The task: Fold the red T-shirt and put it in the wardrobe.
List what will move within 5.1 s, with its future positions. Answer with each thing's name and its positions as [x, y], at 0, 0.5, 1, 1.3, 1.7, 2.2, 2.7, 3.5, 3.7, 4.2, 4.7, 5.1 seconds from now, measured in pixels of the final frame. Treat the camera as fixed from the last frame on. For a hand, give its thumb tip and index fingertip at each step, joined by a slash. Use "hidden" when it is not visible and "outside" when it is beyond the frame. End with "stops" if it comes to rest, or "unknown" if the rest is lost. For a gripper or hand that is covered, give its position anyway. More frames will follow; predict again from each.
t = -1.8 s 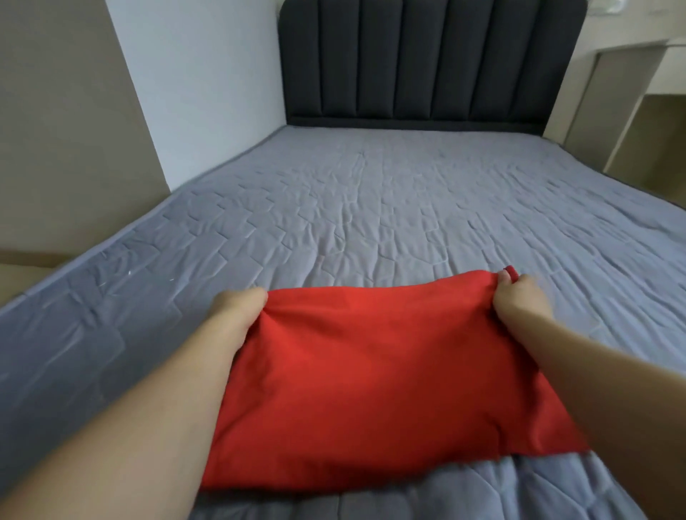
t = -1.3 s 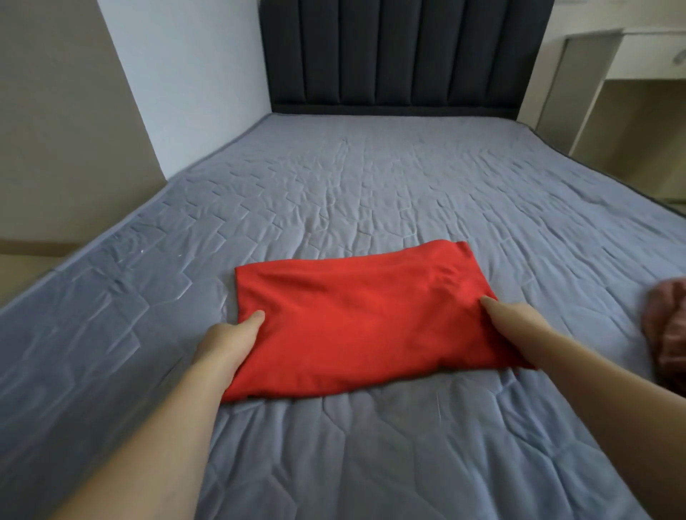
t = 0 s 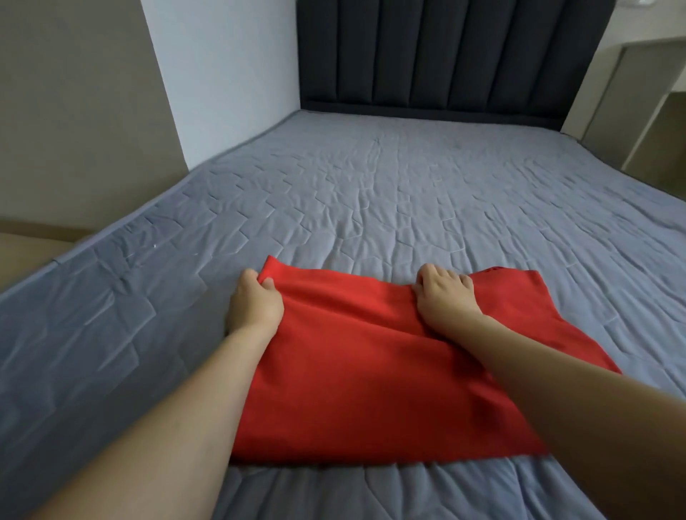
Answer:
red T-shirt: [397, 370] [374, 383] outside hidden [310, 407] [279, 418] [231, 407] hidden hidden hidden hidden hidden
left hand: [263, 275]/[258, 281] [304, 391]/[312, 389] outside outside outside [228, 474]/[230, 447] [148, 388]/[130, 384] unknown
right hand: [416, 282]/[423, 287] [285, 294]/[302, 295] outside outside [482, 308]/[457, 323] [356, 271]/[348, 281] [269, 281]/[277, 278] unknown

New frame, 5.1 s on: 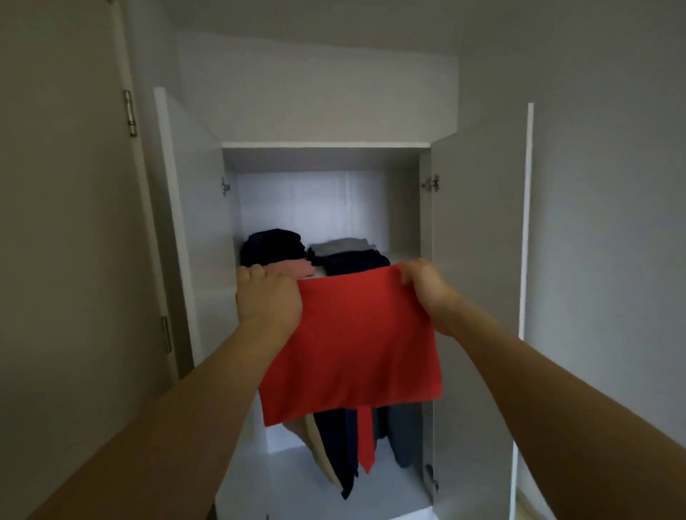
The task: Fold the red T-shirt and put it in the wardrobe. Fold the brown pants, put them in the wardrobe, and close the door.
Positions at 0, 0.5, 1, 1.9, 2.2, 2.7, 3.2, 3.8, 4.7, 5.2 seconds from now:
red T-shirt: [354, 343] [346, 257] [348, 218] [346, 250] [346, 251] [348, 246] [336, 239] [336, 239] hidden hidden
left hand: [277, 291]/[280, 286] [309, 229]/[307, 229] [320, 198]/[319, 192] [330, 243]/[323, 247] [330, 243]/[323, 247] [330, 241]/[323, 244] [371, 217]/[369, 214] [448, 216]/[446, 210] unknown
right hand: [400, 280]/[403, 280] [378, 238]/[369, 230] [372, 201]/[367, 195] [361, 240]/[364, 241] [363, 240]/[365, 240] [360, 235]/[363, 238] [403, 217]/[411, 215] [478, 210]/[486, 197] unknown

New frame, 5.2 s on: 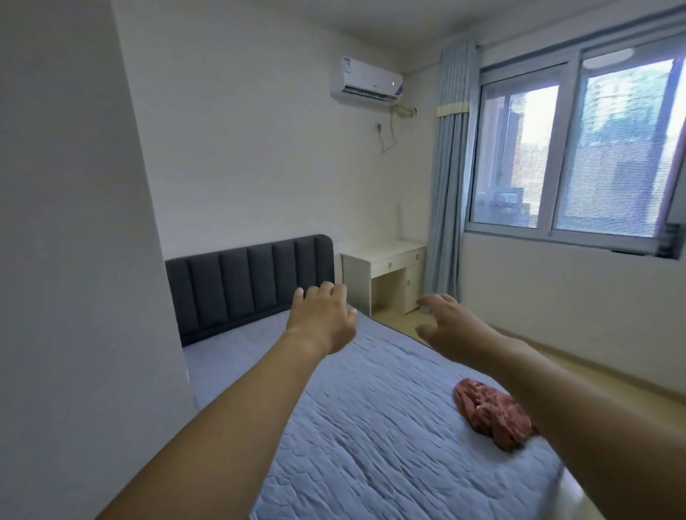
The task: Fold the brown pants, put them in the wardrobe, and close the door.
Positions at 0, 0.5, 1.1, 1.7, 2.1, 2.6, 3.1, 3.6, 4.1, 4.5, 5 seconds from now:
reddish-brown fleece pants: [493, 413] [493, 413] [493, 413] [499, 417] [483, 406] [472, 400] [461, 392] [469, 326] [448, 301] [456, 298] [447, 277]
left hand: [350, 305]/[339, 288] [496, 294]/[482, 287] [470, 312]/[467, 317] [481, 406]/[466, 417] [442, 397]/[434, 402] [453, 406]/[442, 410] [420, 406]/[421, 408] [441, 292]/[455, 283] [425, 251]/[422, 248] [413, 259]/[418, 253] [411, 233]/[401, 242]
right hand: [417, 324]/[416, 298] [566, 310]/[559, 296] [521, 313]/[516, 309] [499, 402]/[499, 395] [484, 389]/[483, 388] [485, 421]/[481, 422] [456, 408]/[452, 410] [472, 332]/[452, 328] [446, 303]/[445, 304] [433, 237]/[430, 237] [428, 202]/[418, 205]

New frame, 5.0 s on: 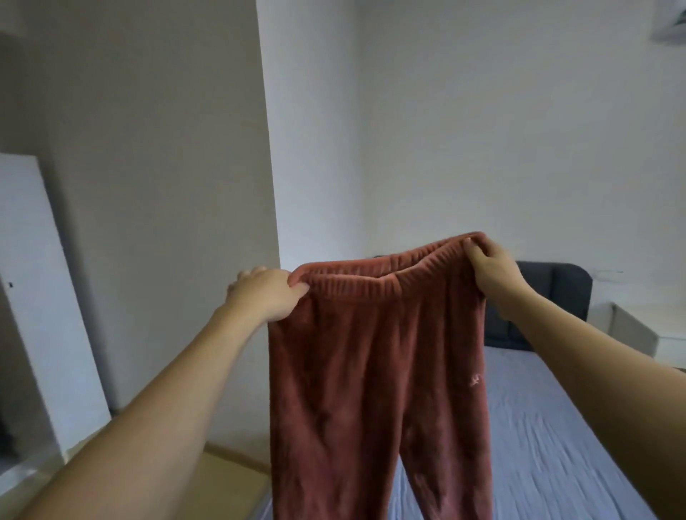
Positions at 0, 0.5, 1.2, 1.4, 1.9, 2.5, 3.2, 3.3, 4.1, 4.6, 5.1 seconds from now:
reddish-brown fleece pants: [381, 386] [443, 376] [494, 350] [480, 341] [420, 323] [436, 346] [425, 360] [417, 354] [385, 400] [428, 405] [362, 349]
left hand: [304, 281]/[292, 290] [375, 283]/[382, 294] [396, 257]/[457, 246] [420, 238]/[430, 235] [412, 174]/[406, 187] [396, 268]/[383, 273] [403, 301]/[405, 314] [391, 277]/[394, 300] [357, 298]/[360, 302] [376, 296]/[382, 287] [313, 219]/[323, 226]
right hand: [465, 239]/[458, 242] [490, 221]/[482, 223] [504, 197]/[491, 219] [498, 208]/[490, 193] [440, 230]/[434, 228] [466, 229]/[470, 236] [441, 222]/[448, 232] [446, 220]/[452, 230] [414, 282]/[394, 276] [443, 304]/[435, 299] [390, 259]/[366, 257]

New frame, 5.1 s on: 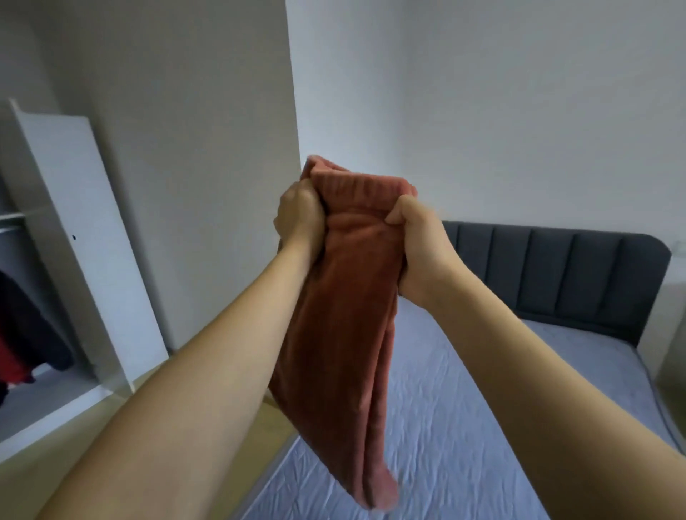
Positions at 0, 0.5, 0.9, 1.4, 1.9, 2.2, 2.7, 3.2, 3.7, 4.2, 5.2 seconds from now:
reddish-brown fleece pants: [343, 327] [488, 429] outside outside outside outside outside outside outside outside outside
left hand: [309, 179]/[325, 186] [537, 318]/[534, 328] outside outside outside outside outside outside outside outside outside
right hand: [382, 226]/[359, 223] [579, 376]/[563, 366] outside outside outside outside outside outside outside outside outside

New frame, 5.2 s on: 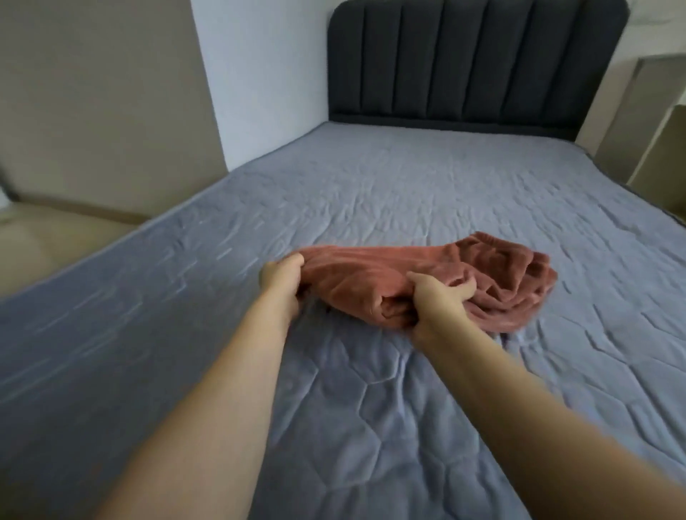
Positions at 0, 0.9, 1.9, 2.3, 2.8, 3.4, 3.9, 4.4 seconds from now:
reddish-brown fleece pants: [407, 279] [440, 270] [461, 282] [466, 288] [419, 205] hidden hidden hidden
left hand: [308, 260]/[307, 256] [418, 201]/[402, 202] [481, 228]/[464, 226] [479, 249]/[452, 264] [402, 138]/[375, 170] unknown
right hand: [408, 276]/[468, 281] [461, 274]/[454, 273] [514, 283]/[511, 283] [531, 274]/[538, 292] [477, 145]/[470, 172] unknown

